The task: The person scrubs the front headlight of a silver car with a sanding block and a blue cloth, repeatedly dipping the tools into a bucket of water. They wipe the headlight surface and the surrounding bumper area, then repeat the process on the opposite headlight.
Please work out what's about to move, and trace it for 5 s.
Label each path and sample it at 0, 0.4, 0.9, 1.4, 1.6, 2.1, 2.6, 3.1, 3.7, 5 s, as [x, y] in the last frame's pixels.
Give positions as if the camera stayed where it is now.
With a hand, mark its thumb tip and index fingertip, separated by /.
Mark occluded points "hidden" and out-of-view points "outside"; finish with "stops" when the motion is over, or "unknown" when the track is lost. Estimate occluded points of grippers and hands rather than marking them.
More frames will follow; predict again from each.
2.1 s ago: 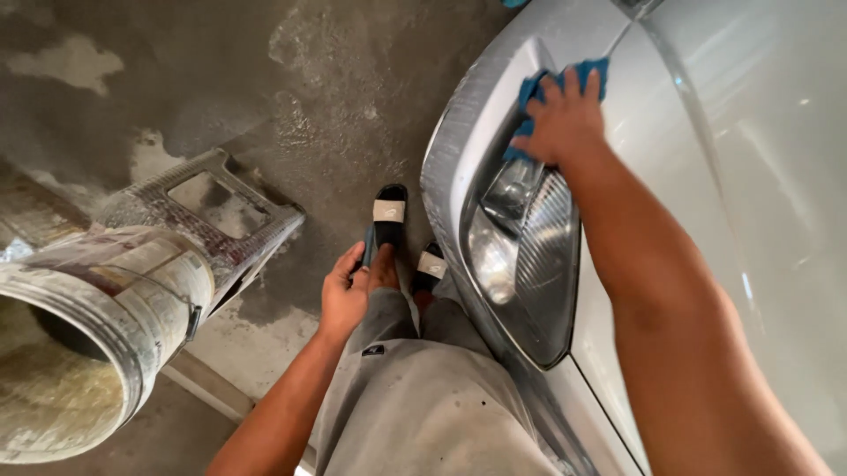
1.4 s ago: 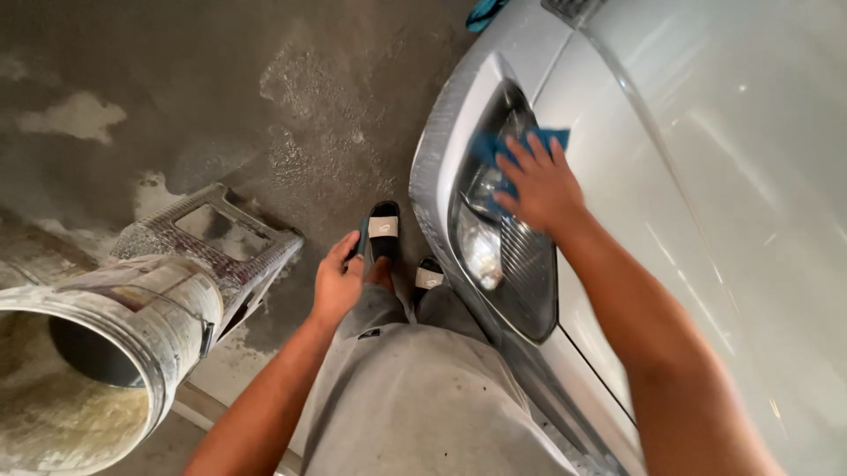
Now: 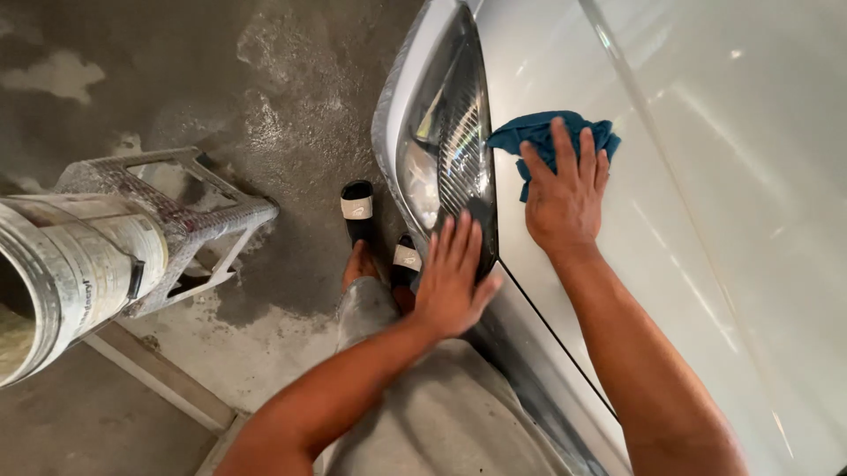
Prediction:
blue cloth: [553, 145] [556, 153] [556, 152] [554, 155] [554, 150] [555, 152] [556, 159] [559, 164] [558, 170] [558, 159]
dark sanding block: [466, 222] hidden hidden hidden hidden hidden [460, 164] [458, 176] [436, 161] [423, 110]
left hand: [498, 262]/[471, 210] [501, 216]/[470, 166] [503, 225]/[473, 174] [501, 222]/[470, 171] [499, 246]/[469, 196] [497, 238]/[469, 189] [494, 196]/[462, 148] [484, 209]/[462, 158] [464, 198]/[440, 151] [433, 133]/[417, 118]
right hand: [536, 177]/[532, 141] [533, 176]/[536, 147] [532, 175]/[536, 147] [530, 177]/[535, 147] [531, 176]/[535, 145] [530, 177]/[534, 148] [531, 186]/[536, 157] [534, 190]/[539, 163] [536, 196]/[540, 169] [525, 185]/[532, 157]

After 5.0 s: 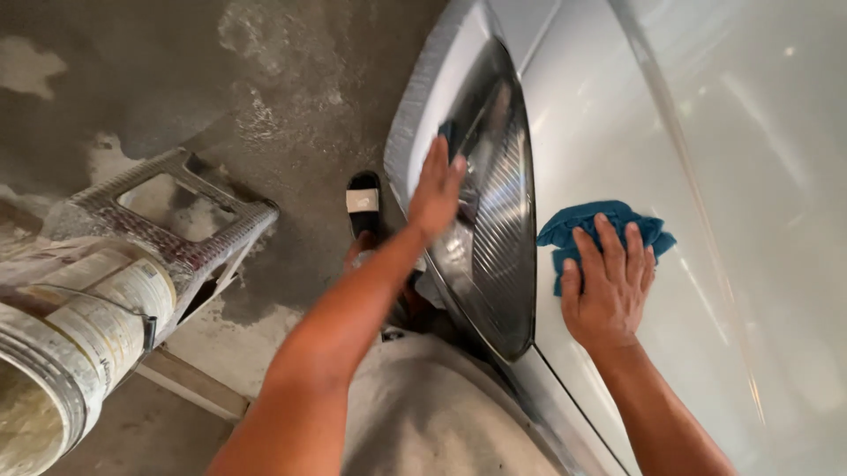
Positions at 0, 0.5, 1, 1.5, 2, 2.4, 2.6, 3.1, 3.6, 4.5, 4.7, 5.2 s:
blue cloth: [603, 237] [484, 103] [487, 166] [506, 307] [591, 235] stops
dark sanding block: [447, 145] [407, 249] [351, 249] [432, 227] [465, 274] [494, 315] [468, 195] [502, 194] [497, 174] [504, 195] [504, 226] [505, 296]
left hand: [460, 176]/[439, 150] [405, 264]/[399, 238] [352, 267]/[345, 242] [431, 254]/[427, 221] [523, 315]/[495, 262] [525, 347]/[502, 293] [519, 256]/[480, 203] [538, 259]/[508, 208] [531, 230]/[499, 181] [512, 245]/[515, 201] [516, 323]/[522, 283] [516, 325]/[524, 284]
right hand: [565, 261]/[574, 229] [448, 160]/[451, 126] [475, 232]/[467, 189] [521, 347]/[494, 320] [568, 255]/[585, 221] [566, 255]/[583, 221] [565, 259]/[583, 223] stops

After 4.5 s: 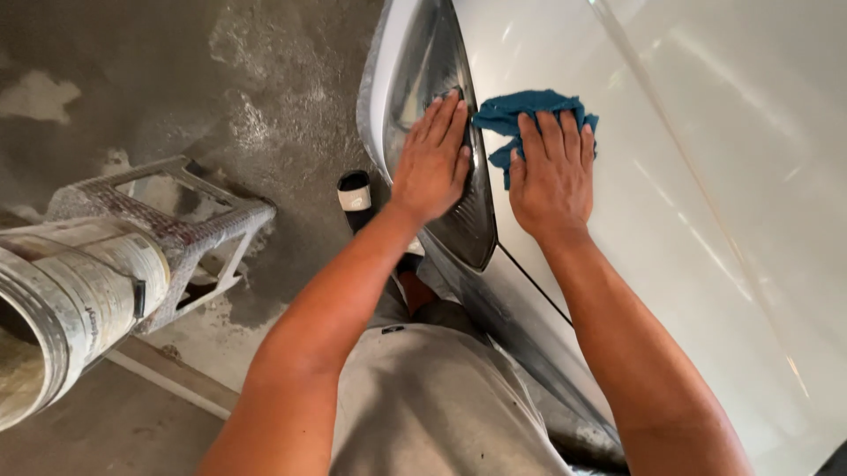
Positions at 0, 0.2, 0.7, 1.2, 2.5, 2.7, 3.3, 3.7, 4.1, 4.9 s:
blue cloth: [535, 127] [532, 127] [535, 131] [537, 133] [537, 141] [480, 62] [466, 196] [518, 102] stops
dark sanding block: [450, 106] [455, 137] [467, 211] hidden [436, 40] [413, 170] [414, 158] [415, 150] [415, 142] hidden
left hand: [467, 158]/[462, 111] [483, 239]/[481, 194] [484, 243]/[484, 195] [472, 182]/[468, 129] [440, 69]/[429, 36] [422, 176]/[403, 149] [433, 215]/[413, 192] [450, 161]/[411, 133] [440, 155]/[406, 127] [504, 275]/[479, 212]
right hand: [515, 158]/[525, 118] [514, 157]/[525, 117] [512, 162]/[524, 121] [515, 165]/[526, 125] [501, 170]/[515, 130] [444, 101]/[449, 57] [465, 243]/[444, 208] [495, 138]/[509, 93] stops

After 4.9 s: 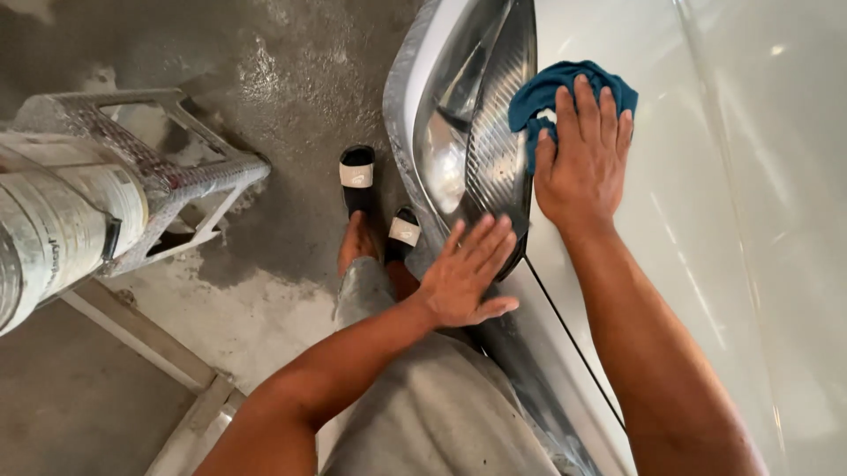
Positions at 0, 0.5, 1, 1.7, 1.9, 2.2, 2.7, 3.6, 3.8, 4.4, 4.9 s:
blue cloth: [572, 100] [570, 103] [579, 97] [580, 109] [579, 110] [580, 115] [582, 118] [576, 123] [578, 122] [478, 55] [501, 44]
dark sanding block: hidden hidden hidden hidden [485, 18] [477, 62] [463, 140] [484, 4] [445, 103] [348, 178] [294, 189]
left hand: [514, 284]/[501, 214] [516, 267]/[502, 194] [511, 249]/[494, 174] [509, 166]/[489, 101] [512, 50]/[481, 17] [507, 169]/[490, 99] [487, 194]/[466, 127] [501, 24]/[477, 5] [450, 114]/[439, 87] [343, 193]/[342, 166] [289, 195]/[290, 167]
right hand: [543, 137]/[562, 92] [544, 140]/[562, 93] [545, 141]/[572, 92] [543, 147]/[569, 100] [544, 152]/[570, 106] [546, 154]/[570, 109] [546, 159]/[569, 115] [542, 160]/[564, 120] [541, 159]/[564, 118] [444, 107]/[450, 71] [461, 114]/[478, 59]

